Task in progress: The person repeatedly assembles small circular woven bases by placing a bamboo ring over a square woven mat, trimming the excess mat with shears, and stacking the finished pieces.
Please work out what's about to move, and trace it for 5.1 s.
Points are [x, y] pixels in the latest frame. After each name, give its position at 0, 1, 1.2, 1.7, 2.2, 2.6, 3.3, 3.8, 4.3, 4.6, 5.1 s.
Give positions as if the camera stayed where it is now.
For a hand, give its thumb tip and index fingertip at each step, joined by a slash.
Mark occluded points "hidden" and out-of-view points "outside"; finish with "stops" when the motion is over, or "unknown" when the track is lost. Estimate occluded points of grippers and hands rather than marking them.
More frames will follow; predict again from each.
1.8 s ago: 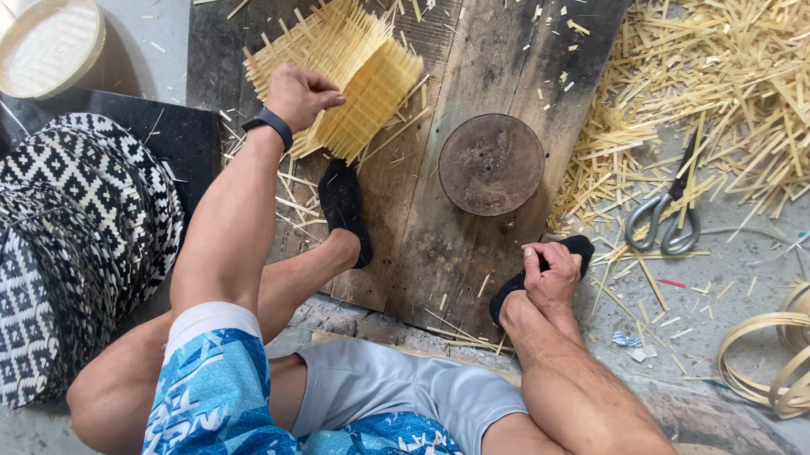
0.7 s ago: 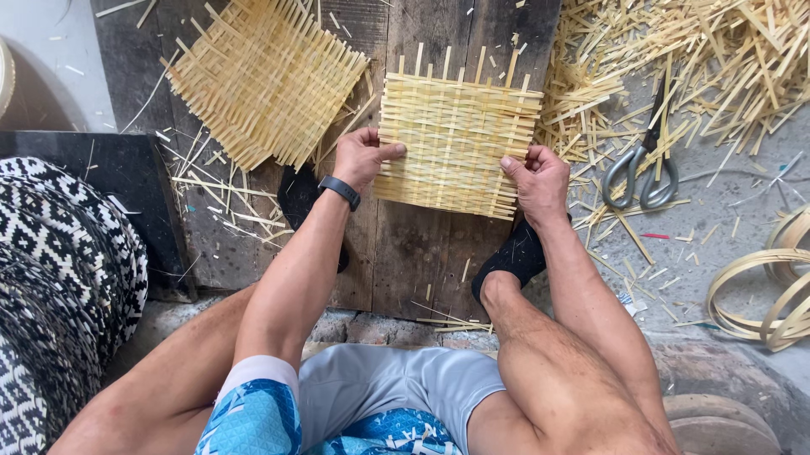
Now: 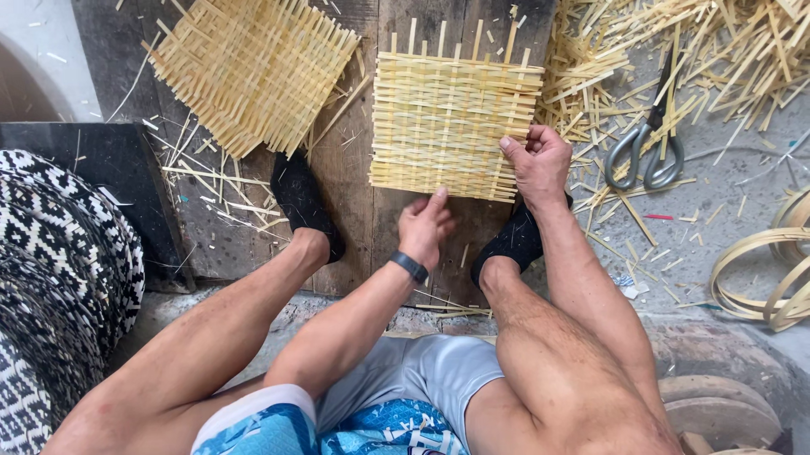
thin bamboo ring: hidden hidden hidden [720, 212] [665, 227] [561, 299] [496, 277] [469, 203] [458, 221] [446, 203] [454, 137]
small bundle of bamboo rings: [763, 278] [763, 278] [769, 272] [680, 205] [708, 210] stops
left hand: [442, 192]/[431, 197] [434, 191]/[439, 192] [447, 206]/[447, 209] [461, 229]/[465, 229] [578, 160]/[594, 130] [505, 215]/[532, 202] [427, 164]/[454, 197] [361, 129]/[383, 165] [395, 133]/[372, 169] [372, 125]/[352, 161] [389, 121]/[383, 113]
right hand: [503, 141]/[513, 133] [782, 225]/outside [738, 266]/[783, 275] [661, 232]/[665, 224] [760, 311]/[735, 291] [565, 256]/[588, 228] [473, 211]/[517, 184] [619, 157]/[594, 206] [536, 159]/[560, 205] [551, 138]/[568, 196] [521, 131]/[524, 125]

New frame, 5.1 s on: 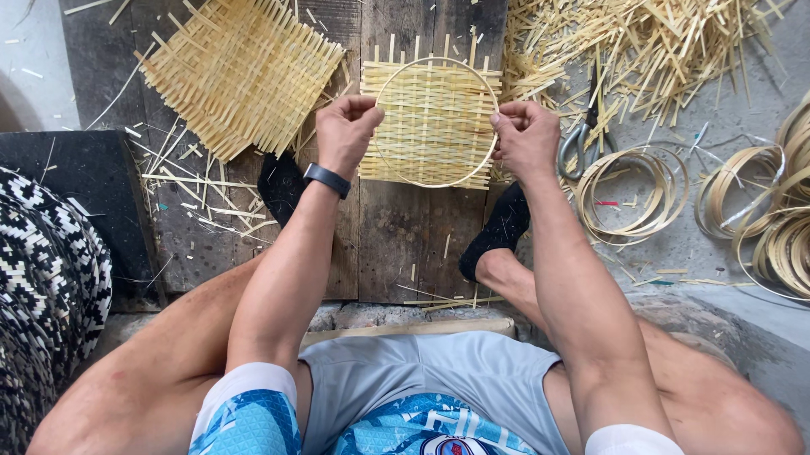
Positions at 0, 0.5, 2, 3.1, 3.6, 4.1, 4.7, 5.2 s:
square woven bamboo mat: [430, 124] [430, 124] [430, 124] [427, 117] [422, 126] [425, 135] [425, 137] [470, 141]
thin bamboo ring: [437, 123] [428, 118] [424, 124] [427, 121] [421, 133] [424, 140] [424, 138] [466, 141]
left hand: [378, 109]/[373, 102] [378, 114]/[373, 108] [372, 118]/[365, 112] [426, 70]/[426, 72] [422, 74]/[417, 77] [378, 117]/[373, 110] [387, 131]/[384, 122] [437, 171]/[458, 160]
right hand: [493, 116]/[495, 112] [479, 120]/[483, 116] [475, 125]/[481, 121] [432, 79]/[443, 50] [444, 58]/[440, 64] [397, 84]/[436, 111] [533, 34]/[524, 41] [601, 169]/[596, 175]

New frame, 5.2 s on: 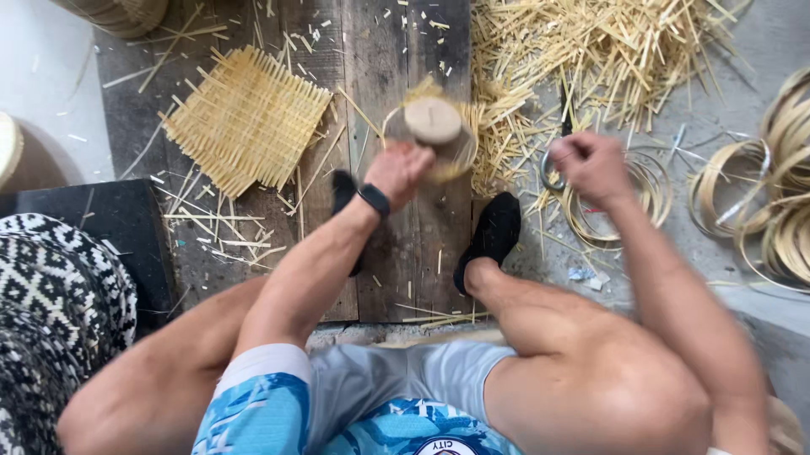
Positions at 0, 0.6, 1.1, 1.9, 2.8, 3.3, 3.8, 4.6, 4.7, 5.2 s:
square woven bamboo mat: [430, 136] [435, 131] [450, 130] [447, 129] [446, 124] [451, 128] [446, 129] [442, 131] stops
thin bamboo ring: [430, 139] [436, 127] [452, 126] [450, 127] [447, 120] [453, 124] [448, 128] [445, 127] [444, 130] [440, 132]
round wooden template with knob: [430, 133] [434, 126] [450, 125] [450, 127] [447, 120] [452, 123] [448, 128] [444, 128] stops
large metal shears: [566, 133] [566, 133] [566, 133] [624, 77] [500, 137] [503, 120] [502, 125] [504, 126] [497, 128] [496, 132]
left hand: [410, 169]/[426, 157] [360, 136]/[362, 126] [427, 142]/[418, 107] [455, 161]/[452, 103] [466, 150]/[441, 100] [459, 159]/[455, 99] [441, 161]/[463, 109] [450, 164]/[458, 103] [445, 165]/[460, 107] [454, 169]/[451, 105]
right hand: [552, 144]/[551, 150] [406, 149]/[409, 104] [480, 108]/[489, 89] [599, 103]/[606, 92] [499, 159]/[528, 145] [517, 138]/[536, 125] [518, 137]/[535, 129] [515, 144]/[534, 129] [513, 143]/[528, 136] [519, 138]/[529, 138]

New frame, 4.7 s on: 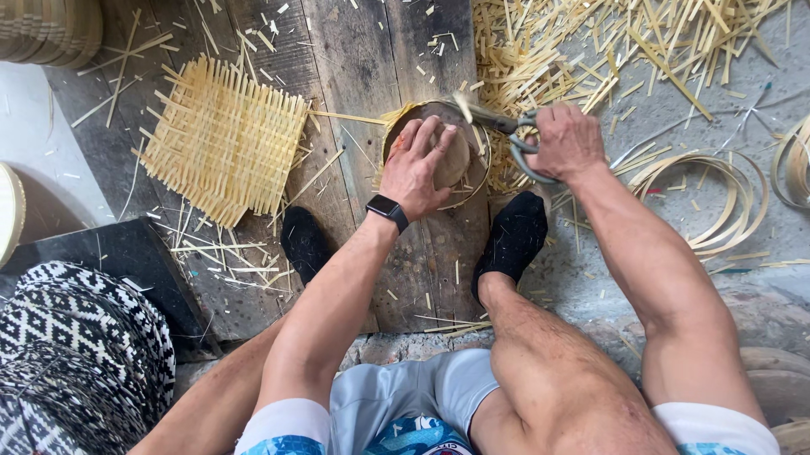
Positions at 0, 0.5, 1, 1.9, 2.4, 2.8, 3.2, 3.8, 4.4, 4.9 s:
large metal shears: [510, 126] [508, 133] [513, 130] [506, 129] [515, 130] [510, 129] [505, 131] [525, 116] [580, 82] [580, 82]
left hand: [443, 192]/[453, 127] [452, 197]/[441, 127] [450, 194]/[439, 128] [454, 188]/[427, 123] [439, 198]/[443, 134] [435, 204]/[445, 138] [439, 203]/[444, 138] [427, 207]/[454, 147] [435, 110]/[434, 103] [389, 144]/[384, 153]
right hand: [531, 142]/[550, 133] [539, 137]/[551, 135] [542, 131]/[554, 137] [536, 137]/[551, 133] [537, 136]/[556, 137] [535, 136]/[552, 134] [536, 133]/[551, 135] [546, 129]/[565, 133] [482, 144]/[486, 144] [486, 172]/[490, 168]

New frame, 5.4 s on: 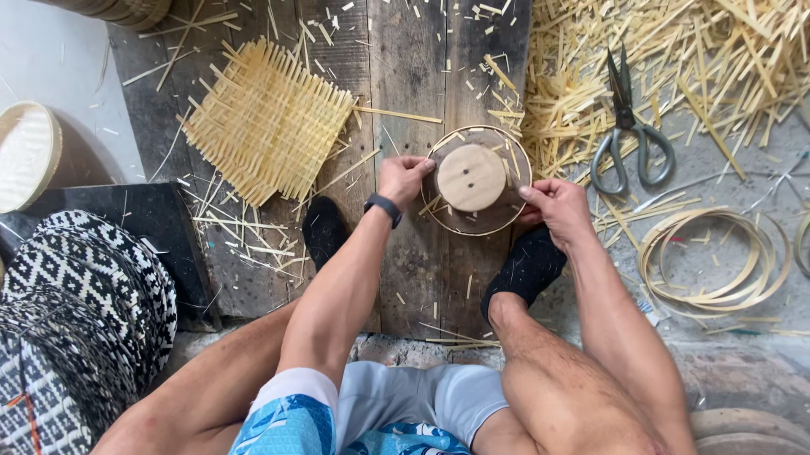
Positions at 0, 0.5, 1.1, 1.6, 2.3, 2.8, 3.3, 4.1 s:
square woven bamboo mat: hidden hidden [500, 168] [405, 96] hidden hidden hidden hidden
square woven bamboo mat: [268, 121] [268, 121] [268, 121] [268, 121] [268, 121] [268, 121] [315, 58] [443, 147]
thin bamboo ring: [476, 181] [483, 164] [501, 165] [405, 96] hidden hidden hidden hidden
round wooden template with knob: [475, 179] [482, 164] [496, 192] [533, 173] [534, 201] [451, 154] [444, 142] hidden
left hand: [431, 162]/[427, 163] [453, 198]/[454, 203] [491, 184]/[487, 156] [354, 76]/[359, 80] [373, 71]/[381, 82] [377, 143]/[365, 118] [313, 136]/[316, 118] [392, 155]/[384, 148]
right hand: [521, 191]/[521, 191] [510, 201]/[509, 200] [480, 205]/[511, 177] [554, 199]/[555, 153] [567, 219]/[557, 185] [490, 175]/[488, 171] [529, 173]/[515, 172] [492, 155]/[500, 146]

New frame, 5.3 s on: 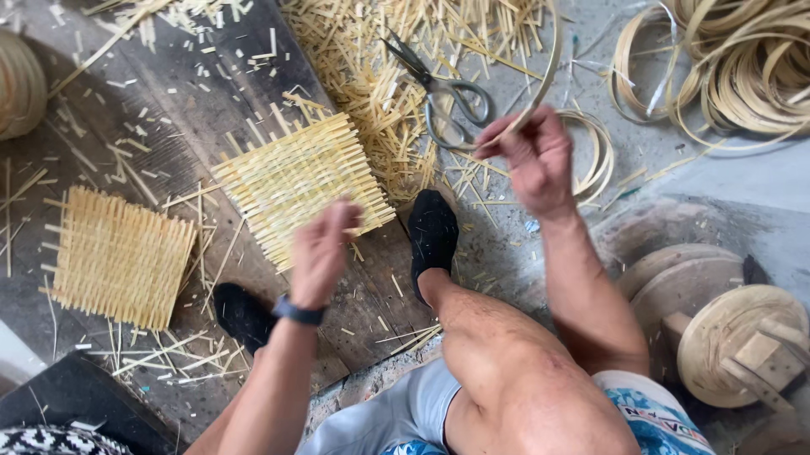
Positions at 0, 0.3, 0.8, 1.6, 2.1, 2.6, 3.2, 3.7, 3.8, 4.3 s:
square woven bamboo mat: [304, 190] [304, 190] [304, 190] [304, 190] [304, 190] [304, 190] [304, 190] [304, 190] [304, 190] [325, 176]
thin bamboo ring: [513, 70] [385, 166] [349, 223] [322, 229] [315, 213] [312, 200] [316, 204] [312, 205] [307, 205] [311, 187]
left hand: [331, 207]/[344, 199] [294, 183]/[322, 170] [269, 210]/[287, 228] [241, 231]/[267, 241] [266, 228]/[258, 220] [270, 218]/[259, 210] [273, 223]/[263, 217] [270, 225]/[263, 221] [267, 214]/[262, 212] [284, 146]/[286, 144]
right hand: [506, 136]/[506, 135] [444, 183]/[417, 171] [392, 155]/[409, 186] [377, 193]/[370, 187] [361, 184]/[364, 178] [361, 176]/[363, 173] [359, 179]/[362, 173] [351, 179]/[355, 171] [336, 199]/[336, 177] [313, 247]/[285, 209]

